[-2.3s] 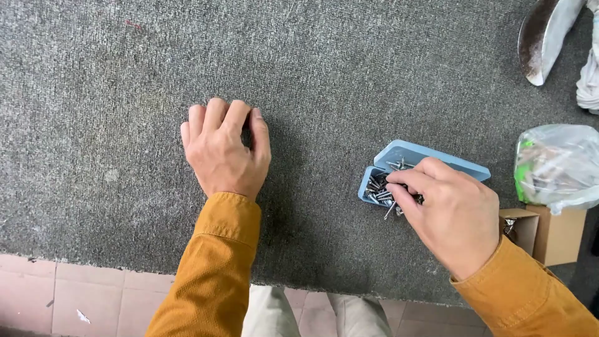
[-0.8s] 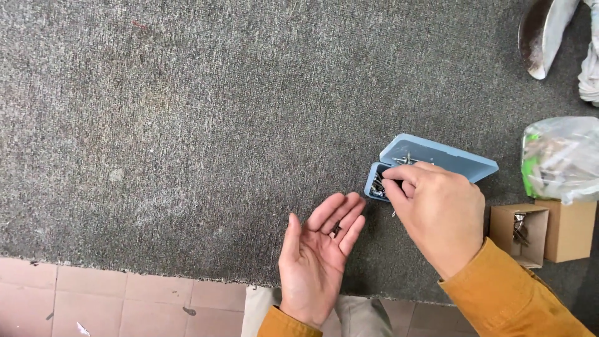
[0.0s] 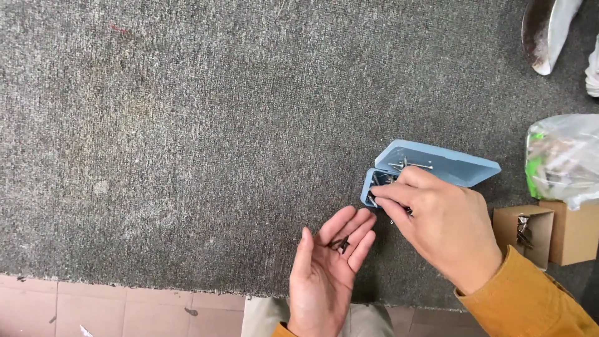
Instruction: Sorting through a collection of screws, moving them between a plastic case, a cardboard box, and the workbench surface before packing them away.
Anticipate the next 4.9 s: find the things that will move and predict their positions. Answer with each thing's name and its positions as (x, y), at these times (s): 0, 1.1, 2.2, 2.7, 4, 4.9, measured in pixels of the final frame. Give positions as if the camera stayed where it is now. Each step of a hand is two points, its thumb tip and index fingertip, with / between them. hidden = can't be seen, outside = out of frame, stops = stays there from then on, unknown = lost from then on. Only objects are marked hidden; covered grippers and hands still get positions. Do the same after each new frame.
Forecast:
bunch of small black screws: (342, 245) (389, 262) outside (588, 257) hidden hidden
left hand: (306, 227)/(352, 210) (343, 240)/(397, 215) (288, 119)/(291, 81) (285, 114)/(274, 78) stops
right hand: (381, 201)/(378, 196) (439, 244)/(422, 238) outside/(593, 228) outside/(593, 234) (385, 194)/(386, 194) (476, 201)/(464, 224)

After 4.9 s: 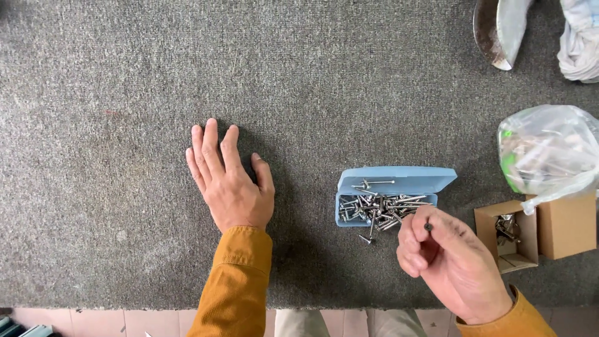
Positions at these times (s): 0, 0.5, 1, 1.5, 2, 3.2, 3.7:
small black screw: (428, 227) (422, 237) (416, 246) hidden hidden hidden hidden
right hand: (431, 219)/(423, 241) (423, 243)/(427, 239) (411, 254)/(402, 234) (418, 252)/(409, 245) (435, 220)/(407, 239) (383, 226)/(380, 203) (370, 211)/(378, 209)

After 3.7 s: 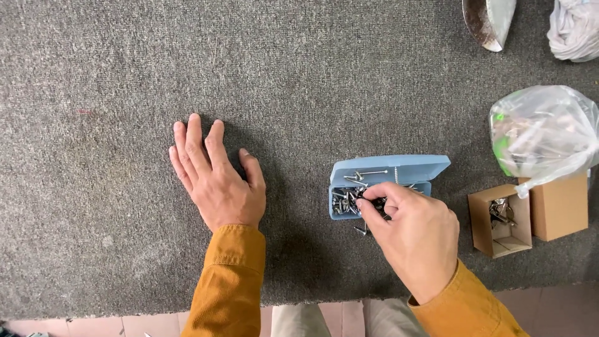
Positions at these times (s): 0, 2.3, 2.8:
left hand: (240, 151)/(220, 123) (244, 151)/(231, 128) (251, 158)/(244, 130)
right hand: (361, 203)/(369, 201) (583, 291)/(536, 258) (594, 279)/(579, 231)

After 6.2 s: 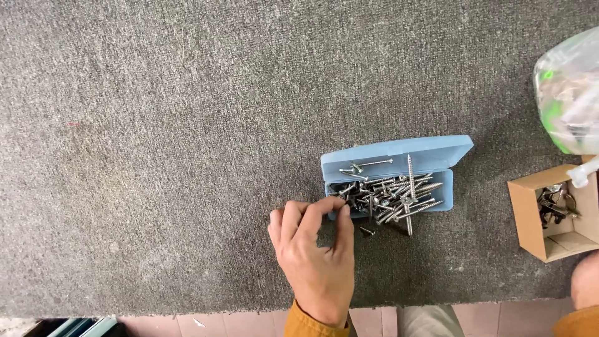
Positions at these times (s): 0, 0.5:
small black screw: (345, 203) (397, 235)
left hand: (342, 204)/(341, 204) (380, 237)/(394, 241)

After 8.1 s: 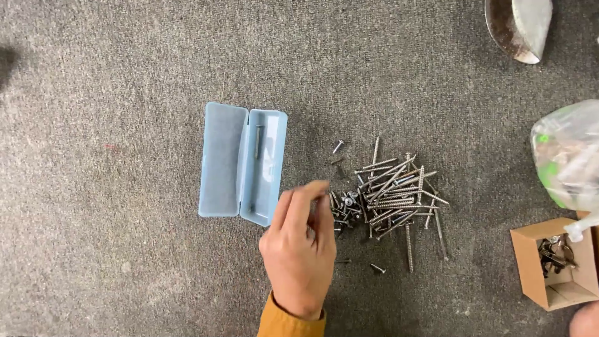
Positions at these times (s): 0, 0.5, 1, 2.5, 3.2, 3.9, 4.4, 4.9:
blue plastic case: (243, 164) (243, 164) (243, 164) (243, 164) (243, 164) (243, 164) (244, 188) (260, 293)
bunch of silver screws: (391, 195) (391, 195) (391, 195) (391, 195) (391, 195) (380, 195) (376, 197) (385, 178)
left hand: (323, 194)/(326, 187) (326, 165)/(328, 162) (346, 179)/(347, 178) (189, 286)/(169, 261) (188, 288)/(164, 262) (178, 293)/(158, 271) (198, 222)/(196, 221) (192, 322)/(206, 313)

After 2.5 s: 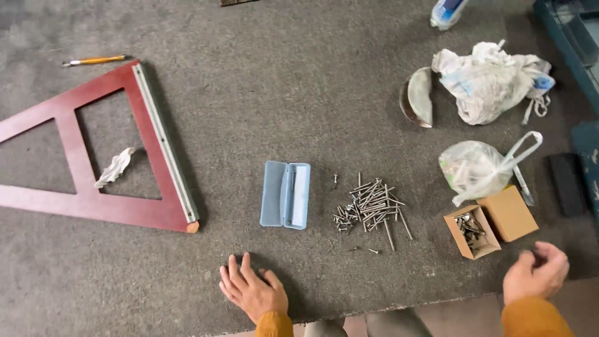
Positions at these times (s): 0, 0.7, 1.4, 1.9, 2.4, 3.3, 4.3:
blue plastic case: (285, 195) (285, 195) (285, 195) (290, 205) (308, 264) (338, 243) (284, 265)
bunch of silver screws: (372, 206) (372, 206) (369, 207) (368, 211) (371, 197) (342, 235) (295, 246)
left hand: (259, 273)/(247, 256) (258, 276)/(243, 258) (253, 277)/(241, 263) (268, 225)/(264, 227) (274, 280)/(278, 279) (321, 273)/(315, 256) (306, 292)/(302, 254)
right hand: (529, 257)/(539, 247) (364, 206)/(360, 187) (362, 195)/(352, 186) (365, 228)/(354, 191) (367, 203)/(374, 195) (354, 239)/(347, 228) (402, 234)/(378, 201)

